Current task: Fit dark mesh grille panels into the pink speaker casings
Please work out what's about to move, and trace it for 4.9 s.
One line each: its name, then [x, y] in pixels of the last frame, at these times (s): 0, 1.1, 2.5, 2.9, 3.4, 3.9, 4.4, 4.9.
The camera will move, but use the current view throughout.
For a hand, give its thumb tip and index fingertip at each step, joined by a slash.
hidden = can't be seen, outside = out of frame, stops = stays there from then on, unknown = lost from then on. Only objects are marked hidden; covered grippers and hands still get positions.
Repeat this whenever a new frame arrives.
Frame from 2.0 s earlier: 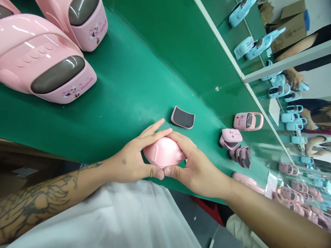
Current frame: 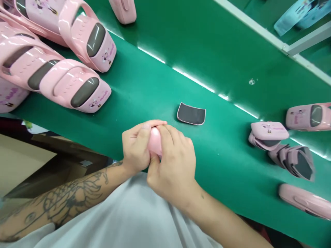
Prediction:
pink speaker with handle: [156, 141] [166, 134] [283, 177] stops
small white screwdriver: [209, 151] [209, 151] [189, 163] [223, 144] [234, 139] stops
pink panel with dark mesh: [191, 114] [191, 114] [191, 114] [191, 114] [191, 114] [191, 110] [194, 110] [201, 111]
left hand: [149, 120]/[167, 123] [151, 111]/[172, 115] [188, 156]/[187, 156] [229, 145]/[229, 141] [194, 94]/[200, 94] [180, 93]/[183, 99] [182, 104]/[192, 99] [189, 107]/[189, 107]
right hand: [155, 150]/[154, 130] [159, 142]/[165, 120] [245, 157]/[236, 153] [278, 152]/[265, 142] [223, 115]/[217, 110] [203, 112]/[202, 109] [206, 110]/[202, 111] [198, 113]/[200, 109]

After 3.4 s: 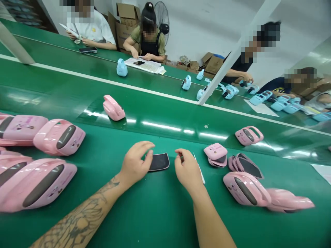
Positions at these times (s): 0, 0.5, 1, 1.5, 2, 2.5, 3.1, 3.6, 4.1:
pink speaker with handle: [114, 109] [114, 109] [114, 109] [114, 109] [114, 109] [114, 109] [114, 109] [139, 113] [151, 157]
pink panel with dark mesh: [159, 162] [157, 162] [159, 161] [163, 160] [164, 160] [164, 152] [167, 157] [180, 150] [162, 160]
pink panel with dark mesh: hidden hidden hidden hidden [150, 165] hidden hidden [168, 156] [168, 156]
left hand: [150, 152]/[155, 150] [143, 153]/[147, 155] [147, 160]/[154, 153] [154, 160]/[155, 159] [160, 172]/[160, 160] [157, 157]/[160, 160] [156, 148]/[157, 141] [145, 112]/[143, 109] [155, 165]/[154, 141]
right hand: [178, 157]/[174, 154] [167, 159]/[167, 156] [169, 157]/[168, 157] [161, 163]/[163, 158] [161, 169]/[158, 172] [161, 168]/[156, 166] [184, 147]/[160, 150] [193, 146]/[176, 143] [160, 164]/[165, 144]

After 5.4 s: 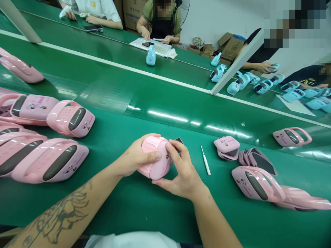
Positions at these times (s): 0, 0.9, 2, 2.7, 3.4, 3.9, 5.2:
pink speaker with handle: [154, 156] [150, 158] [149, 160] [150, 158] [147, 160] [146, 156] [157, 151]
left hand: [162, 154]/[161, 137] [165, 161]/[161, 142] [165, 159]/[162, 143] [168, 165]/[163, 142] [167, 157]/[163, 142] [161, 160]/[160, 134] [164, 163]/[161, 132]
right hand: [153, 179]/[166, 143] [154, 180]/[167, 145] [145, 192]/[168, 143] [148, 185]/[168, 144] [144, 193]/[167, 144] [147, 193]/[170, 142] [173, 158]/[174, 139]

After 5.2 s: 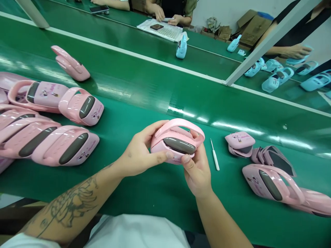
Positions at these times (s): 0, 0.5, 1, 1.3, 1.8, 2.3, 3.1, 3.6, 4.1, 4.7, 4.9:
pink speaker with handle: [176, 143] [174, 143] [176, 141] [177, 142] [173, 142] [170, 139] [175, 141] [171, 142] [168, 145] [177, 148] [163, 154]
pink panel with dark mesh: [172, 155] [170, 156] [171, 156] [173, 159] [168, 157] [168, 154] [171, 157] [169, 159] [167, 153] [188, 153] [173, 165]
left hand: [175, 156]/[171, 123] [173, 153]/[173, 126] [162, 144]/[170, 124] [161, 149]/[169, 129] [147, 128]/[170, 128] [141, 124]/[162, 120] [141, 129]/[167, 125] [133, 113]/[165, 128] [151, 122]/[172, 133] [187, 177]/[181, 132] [174, 186]/[161, 131]
right hand: [185, 151]/[185, 131] [184, 153]/[182, 135] [186, 159]/[182, 132] [191, 166]/[189, 137] [182, 168]/[185, 138] [192, 150]/[184, 127] [216, 141]/[184, 129] [222, 137]/[182, 128] [186, 144]/[183, 126] [198, 140]/[175, 133] [189, 156]/[181, 138]

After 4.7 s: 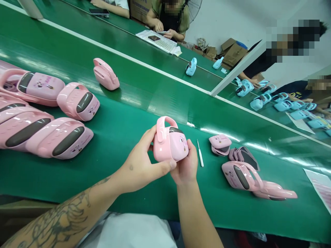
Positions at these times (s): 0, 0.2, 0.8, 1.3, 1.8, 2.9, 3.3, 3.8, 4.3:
pink speaker with handle: [170, 142] [158, 147] [145, 185] [144, 188] [140, 186] [144, 181] [147, 184] [147, 183] [149, 181]
pink panel with dark mesh: [179, 146] [167, 156] hidden hidden hidden hidden hidden hidden hidden
left hand: [178, 162]/[174, 127] [167, 171]/[158, 127] [141, 210]/[146, 164] [144, 212]/[142, 169] [141, 207]/[143, 168] [136, 168]/[147, 167] [143, 185]/[153, 168] [135, 168]/[151, 169] [136, 172]/[152, 163]
right hand: [187, 137]/[168, 131] [180, 149]/[173, 136] [145, 198]/[140, 167] [145, 202]/[138, 175] [144, 196]/[140, 174] [139, 195]/[144, 169] [143, 198]/[145, 171] [144, 194]/[146, 169] [149, 192]/[152, 165]

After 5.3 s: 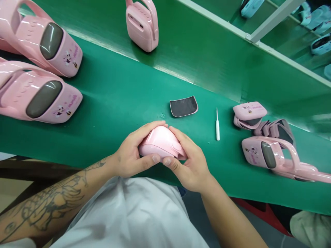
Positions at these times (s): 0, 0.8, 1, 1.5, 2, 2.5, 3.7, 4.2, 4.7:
pink speaker with handle: [161, 144] [154, 140] [150, 134] [142, 117] [132, 113] [132, 121] hidden hidden [140, 149]
pink panel with dark mesh: [155, 152] [152, 148] [146, 141] [136, 124] [125, 125] [128, 134] hidden hidden [136, 164]
left hand: [162, 158]/[167, 122] [154, 144]/[145, 121] [137, 132]/[141, 121] [119, 100]/[134, 98] [105, 102]/[112, 83] [106, 125]/[112, 89] unknown
right hand: [161, 159]/[166, 126] [170, 149]/[177, 140] [191, 134]/[191, 129] [196, 129]/[187, 121] [164, 145]/[152, 126] [170, 148]/[153, 130] unknown

